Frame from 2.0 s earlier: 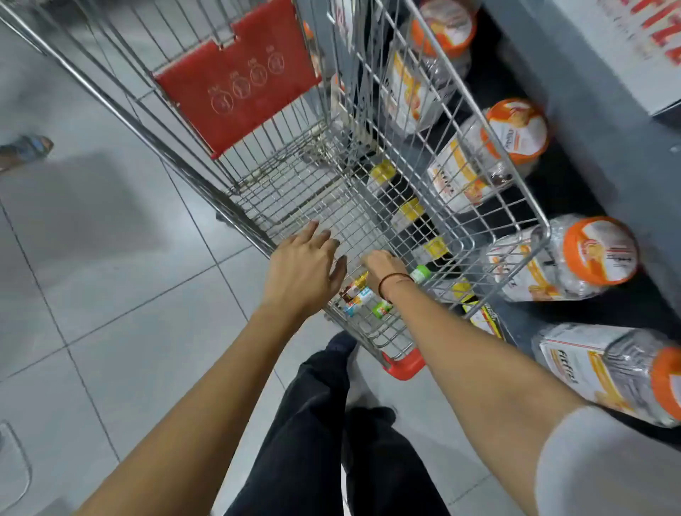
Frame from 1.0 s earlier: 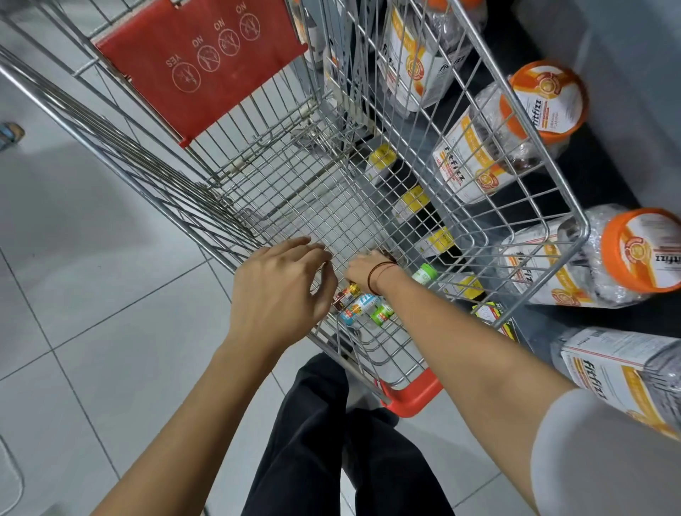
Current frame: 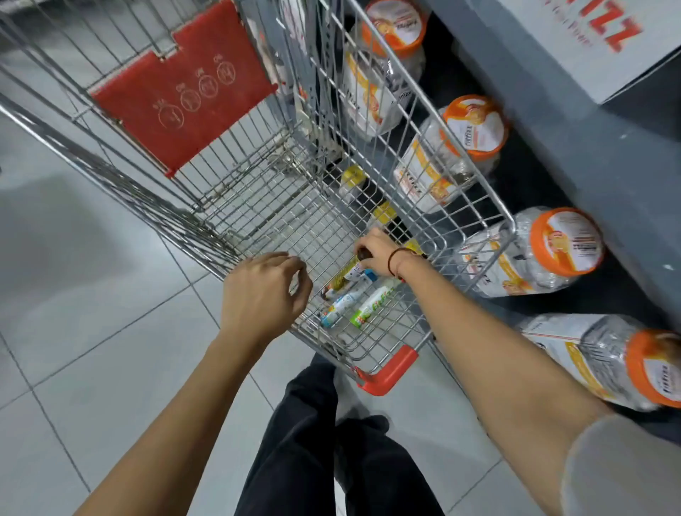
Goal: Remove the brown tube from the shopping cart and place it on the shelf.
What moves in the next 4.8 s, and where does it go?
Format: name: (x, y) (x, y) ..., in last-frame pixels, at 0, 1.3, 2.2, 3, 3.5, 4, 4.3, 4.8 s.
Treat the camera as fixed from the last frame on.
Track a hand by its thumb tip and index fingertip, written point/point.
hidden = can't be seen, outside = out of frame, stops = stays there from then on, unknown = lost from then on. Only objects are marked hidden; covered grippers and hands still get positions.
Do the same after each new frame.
brown tube: (344, 277) hidden hidden outside outside outside outside outside
left hand: (303, 274)/(299, 280) outside outside outside outside outside outside (480, 232)/(481, 217)

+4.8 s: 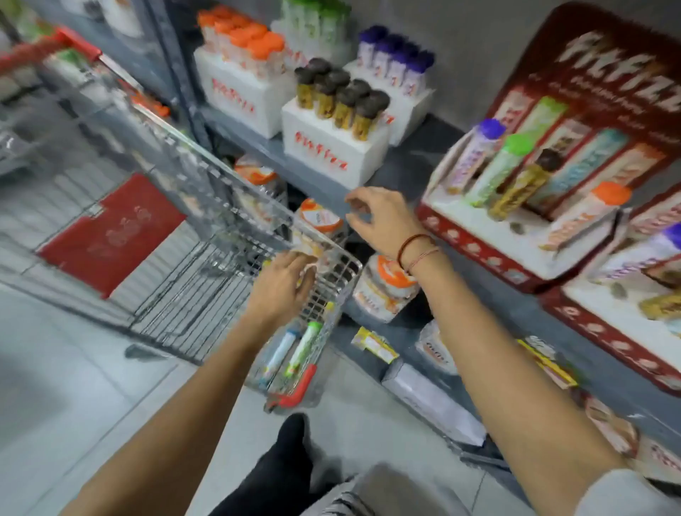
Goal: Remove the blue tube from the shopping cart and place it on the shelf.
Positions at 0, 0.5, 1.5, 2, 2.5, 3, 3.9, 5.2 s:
blue tube: (280, 353) (280, 353) (277, 336) (348, 262) (580, 271) (628, 276) (587, 210) (570, 202)
left hand: (310, 269)/(312, 261) (249, 340)/(245, 334) (249, 342)/(247, 343) (306, 306)/(308, 295) (463, 298)/(475, 286) (462, 306)/(482, 277) (460, 302)/(483, 271) (440, 288)/(452, 258)
right hand: (352, 212)/(349, 202) (278, 334)/(282, 327) (280, 304)/(284, 301) (352, 228)/(363, 227) (578, 223)/(600, 231) (656, 230)/(664, 232) (622, 177)/(617, 152) (603, 157)/(606, 144)

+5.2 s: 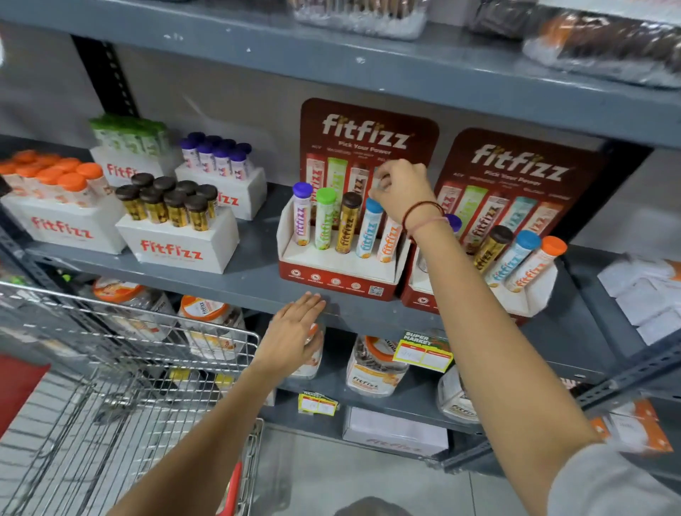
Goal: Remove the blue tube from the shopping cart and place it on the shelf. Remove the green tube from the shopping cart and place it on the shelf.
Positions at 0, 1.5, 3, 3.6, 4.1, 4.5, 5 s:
green tube: hidden (222, 460) (345, 286) (489, 271) (483, 265) (482, 249) (475, 246)
left hand: (322, 328)/(322, 299) (157, 452)/(149, 463) (310, 318)/(311, 310) (399, 336)/(406, 316) stops
right hand: (374, 191)/(374, 181) (225, 417)/(232, 412) (338, 261)/(350, 241) (478, 242)/(492, 225) (474, 237)/(484, 223) (478, 229)/(483, 210) (469, 230)/(471, 210)

